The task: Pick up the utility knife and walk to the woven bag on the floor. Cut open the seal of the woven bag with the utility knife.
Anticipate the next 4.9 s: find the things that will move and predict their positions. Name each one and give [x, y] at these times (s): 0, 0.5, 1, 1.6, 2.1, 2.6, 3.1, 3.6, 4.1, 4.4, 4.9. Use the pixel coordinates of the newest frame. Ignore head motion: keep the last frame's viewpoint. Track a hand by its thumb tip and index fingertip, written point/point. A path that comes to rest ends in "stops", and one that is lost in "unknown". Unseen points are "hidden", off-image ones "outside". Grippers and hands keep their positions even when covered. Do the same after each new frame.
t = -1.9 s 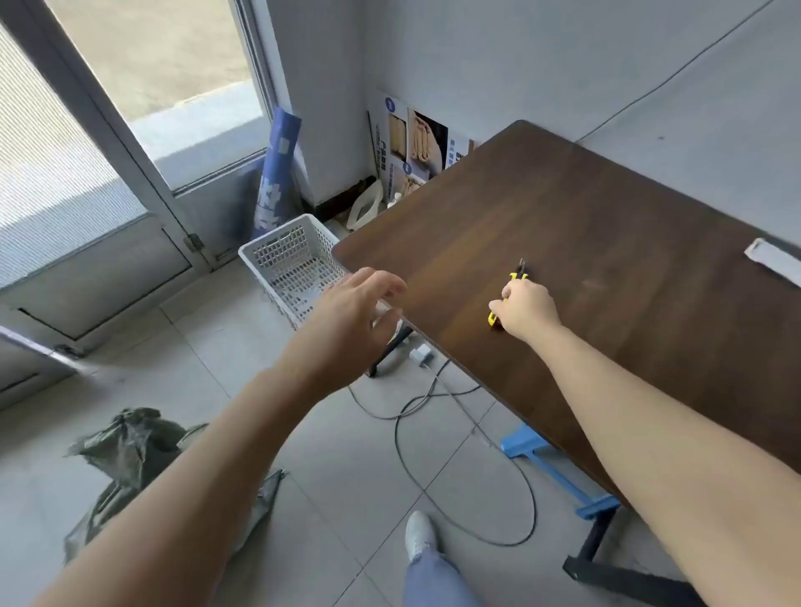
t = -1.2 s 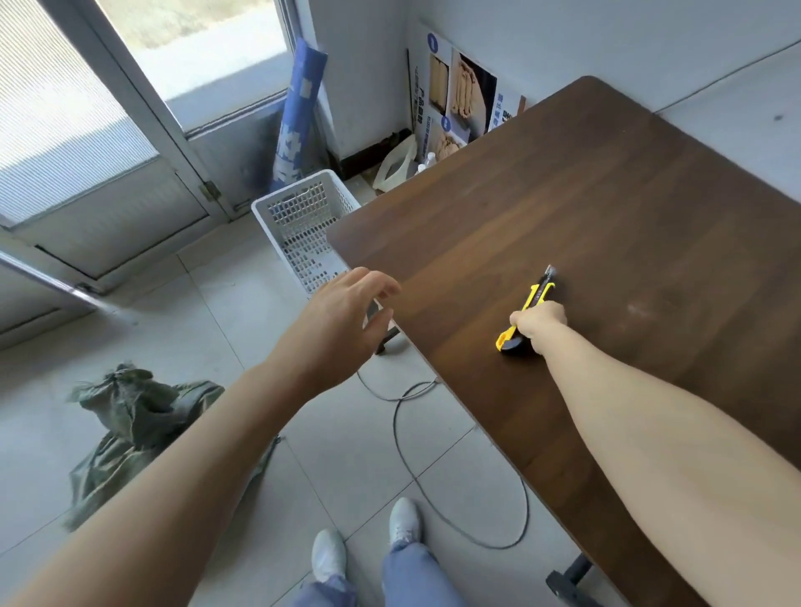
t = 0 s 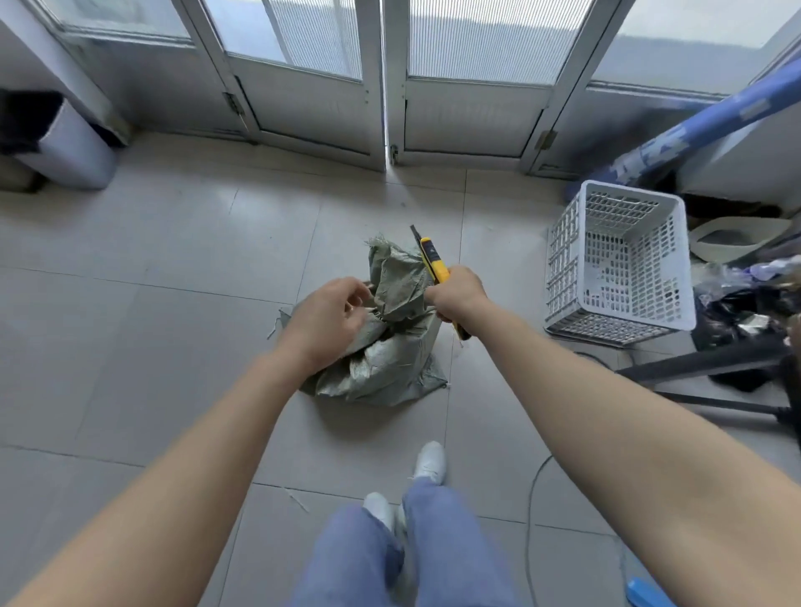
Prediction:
yellow and black utility knife: [443, 280] [398, 267] [407, 281] [401, 286] [396, 248] [379, 268] [370, 256] [372, 266] [375, 275] [366, 285] [371, 291]
green woven bag: [379, 340] [379, 340] [379, 340] [364, 340] [372, 336] [362, 325] [360, 313] [355, 317] [357, 321] stops
left hand: [365, 306]/[371, 299] [339, 291]/[345, 287] [344, 307]/[350, 305] [364, 310]/[368, 303] [363, 278]/[367, 281] [352, 256]/[364, 264] [352, 247]/[359, 254] [353, 280]/[346, 251] [349, 273]/[342, 268] stops
right hand: [431, 297]/[437, 291] [389, 279]/[406, 267] [402, 292]/[413, 278] [400, 292]/[405, 285] [380, 245]/[393, 246] [357, 276]/[367, 271] [356, 249]/[365, 256] [351, 271]/[359, 269] [363, 278]/[377, 271] [358, 288]/[368, 280] [367, 288]/[372, 282]

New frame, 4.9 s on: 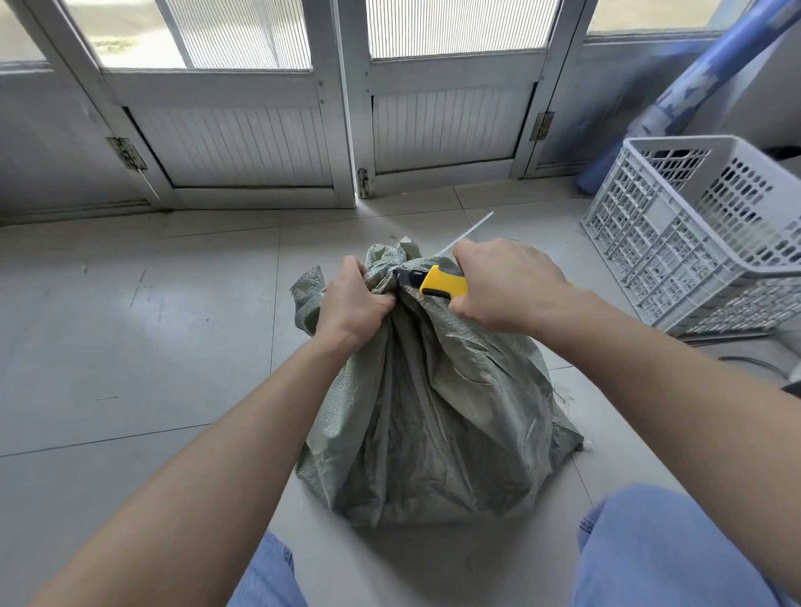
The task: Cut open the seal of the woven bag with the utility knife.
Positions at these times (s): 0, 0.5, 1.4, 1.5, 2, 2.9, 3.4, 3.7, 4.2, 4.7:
yellow and black utility knife: [471, 289] [477, 280] [480, 272] [475, 270] [484, 270] [497, 273] [494, 265] [480, 285] [495, 289] [530, 284]
green woven bag: [428, 394] [432, 393] [435, 391] [434, 392] [441, 393] [446, 401] [447, 398] [447, 398] [454, 402] [450, 391]
left hand: [389, 292]/[367, 279] [390, 292]/[370, 278] [411, 294]/[409, 298] [405, 294]/[403, 295] [405, 295]/[409, 295] [413, 295]/[425, 288] [422, 306]/[423, 291] [398, 304]/[407, 288] [405, 302]/[413, 270] [380, 288]/[394, 272]
right hand: [455, 290]/[467, 268] [457, 281]/[461, 265] [455, 265]/[453, 255] [452, 263]/[451, 254] [459, 263]/[457, 255] [461, 277]/[471, 262] [458, 271]/[496, 270] [442, 302]/[456, 295] [454, 303]/[470, 294] [501, 297]/[512, 289]

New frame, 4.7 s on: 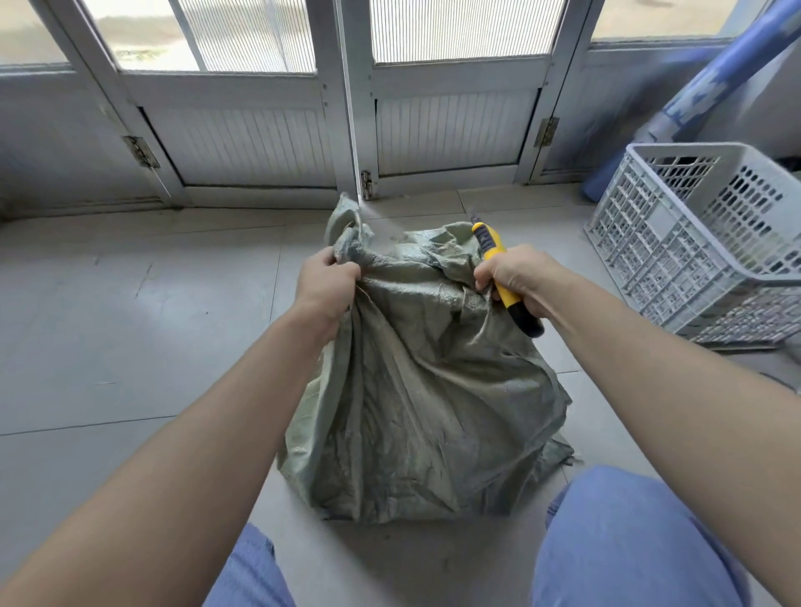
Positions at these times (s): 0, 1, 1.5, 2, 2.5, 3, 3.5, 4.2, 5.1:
yellow and black utility knife: [504, 278] [478, 254] [472, 234] [527, 137] [551, 58] [486, 143] [480, 179] [476, 124] [482, 186]
green woven bag: [419, 382] [418, 394] [413, 379] [427, 345] [428, 326] [406, 337] [395, 360] [412, 352] [422, 373]
left hand: [356, 278]/[368, 262] [399, 267]/[398, 267] [346, 257]/[356, 244] [454, 125]/[407, 126] [394, 143]/[406, 126] [307, 97]/[332, 96] [366, 209]/[376, 208] [432, 178]/[416, 185] [448, 180]/[411, 200]
right hand: [476, 291]/[486, 283] [437, 258]/[454, 260] [435, 250]/[443, 238] [479, 160]/[489, 132] [513, 71]/[522, 42] [455, 162]/[450, 141] [450, 193]/[446, 177] [440, 159]/[443, 123] [450, 204]/[453, 187]

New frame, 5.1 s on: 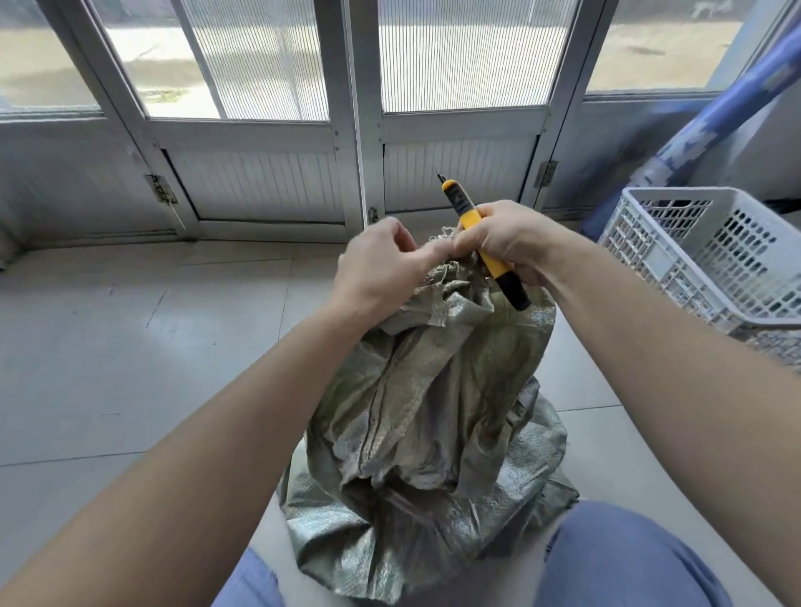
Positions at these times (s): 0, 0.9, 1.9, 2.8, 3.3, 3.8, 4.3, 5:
yellow and black utility knife: [483, 243] [482, 251] [517, 289] [504, 317] [513, 319] [496, 329] [496, 335] [493, 342]
green woven bag: [425, 419] [426, 425] [439, 428] [437, 437] stops
left hand: [451, 239]/[416, 256] [421, 293]/[420, 292] [428, 295]/[423, 290] [427, 313]/[424, 311] [425, 317]/[429, 324] [412, 320]/[418, 325] [410, 321]/[418, 320] [404, 327]/[409, 321]
right hand: [453, 258]/[455, 244] [433, 252]/[454, 247] [462, 290]/[488, 299] [468, 333]/[490, 320] [464, 322]/[479, 306] [449, 334]/[480, 340] [449, 336]/[477, 348] [449, 345]/[477, 353]

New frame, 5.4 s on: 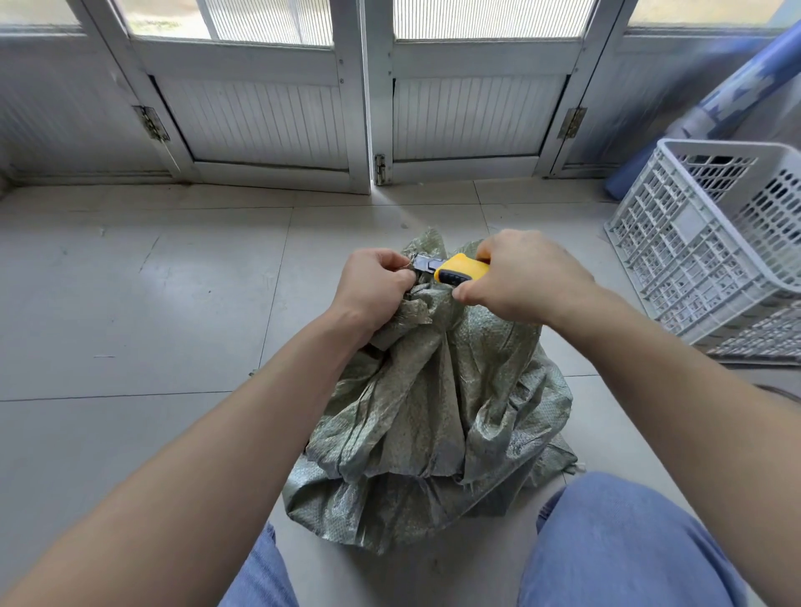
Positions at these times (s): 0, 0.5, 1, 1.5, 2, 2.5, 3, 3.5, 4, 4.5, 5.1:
yellow and black utility knife: [498, 279] [500, 282] [485, 282] [485, 290] [486, 268] [541, 271] [497, 280] [498, 257] [494, 267] [470, 244] [475, 259]
green woven bag: [428, 398] [428, 400] [427, 401] [425, 404] [424, 403] [420, 403] [423, 407] [418, 406] stops
left hand: [412, 271]/[418, 265] [412, 273]/[419, 276] [403, 279]/[409, 289] [400, 287]/[408, 291] [391, 279]/[404, 279] [368, 288]/[381, 284] [379, 283]/[391, 278] [372, 280]/[384, 276] [368, 281]/[381, 274] [383, 291]/[395, 286] [382, 296]/[392, 296]
right hand: [450, 289]/[485, 283] [451, 289]/[479, 287] [441, 290]/[471, 296] [441, 295]/[456, 288] [440, 259]/[466, 273] [476, 276]/[503, 291] [444, 284]/[479, 292] [437, 265]/[475, 272] [430, 281]/[468, 287] [413, 265]/[446, 263] [408, 268]/[440, 274]

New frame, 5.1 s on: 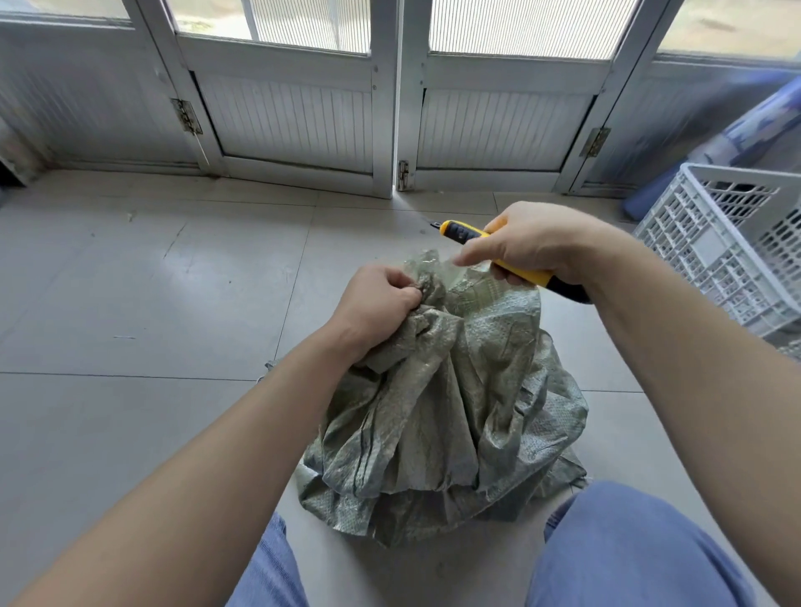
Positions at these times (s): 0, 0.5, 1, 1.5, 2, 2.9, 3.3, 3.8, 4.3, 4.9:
yellow and black utility knife: [513, 260] [506, 272] [500, 253] [491, 266] [481, 255] [535, 243] [503, 306] [497, 290] [492, 292] [497, 284]
green woven bag: [441, 405] [442, 404] [439, 402] [433, 399] [439, 398] [446, 395] [444, 403] [437, 392] [432, 391] [440, 403]
left hand: [415, 291]/[425, 292] [414, 286]/[419, 282] [404, 282]/[412, 274] [379, 265]/[393, 277] [440, 254]/[397, 265] [404, 280]/[410, 282] [374, 304]/[393, 292] [379, 312]/[405, 294] [433, 335]/[461, 319] [411, 291]/[408, 287]
right hand: [447, 265]/[476, 273] [439, 267]/[478, 287] [446, 254]/[463, 259] [453, 277]/[462, 275] [447, 260]/[456, 256] [489, 237]/[505, 236] [457, 301]/[474, 299] [454, 290]/[461, 282] [442, 278]/[456, 282] [463, 293]/[465, 287]

